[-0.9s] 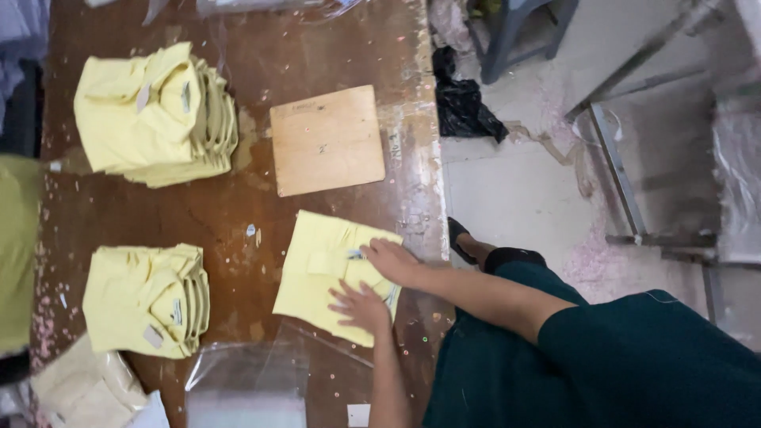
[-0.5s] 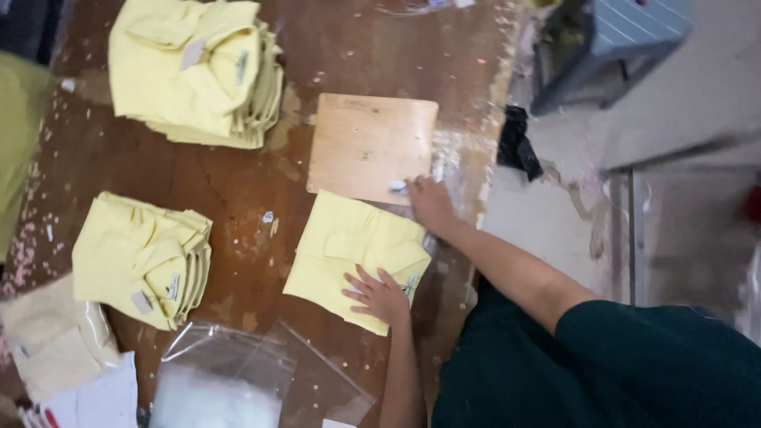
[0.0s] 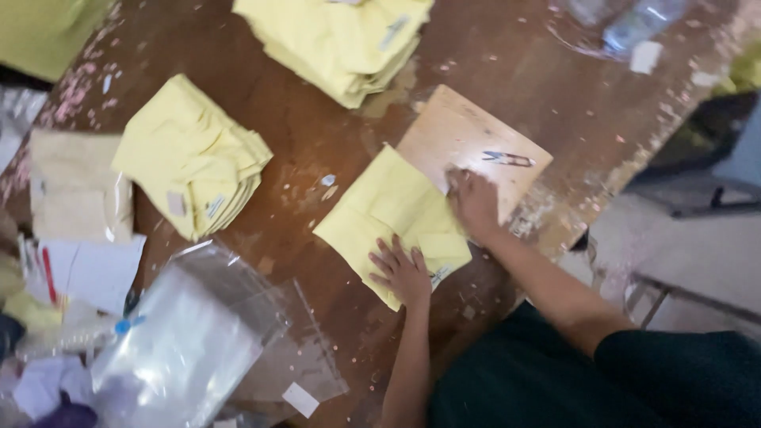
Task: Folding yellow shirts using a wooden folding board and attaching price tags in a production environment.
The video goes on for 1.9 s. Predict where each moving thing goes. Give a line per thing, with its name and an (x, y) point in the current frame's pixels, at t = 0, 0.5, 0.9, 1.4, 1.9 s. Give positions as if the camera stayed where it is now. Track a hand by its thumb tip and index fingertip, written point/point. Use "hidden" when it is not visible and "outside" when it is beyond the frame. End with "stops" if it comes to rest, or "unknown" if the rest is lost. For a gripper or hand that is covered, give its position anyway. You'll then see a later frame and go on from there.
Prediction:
folded yellow shirt: (392, 226) (359, 269) (218, 194) (183, 171) (183, 171)
left hand: (414, 250)/(392, 237) (341, 302)/(328, 316) (196, 262)/(191, 265) (245, 290)/(219, 286) outside
right hand: (453, 193)/(455, 172) (376, 250)/(378, 233) (244, 176)/(240, 156) (275, 241)/(272, 214) outside

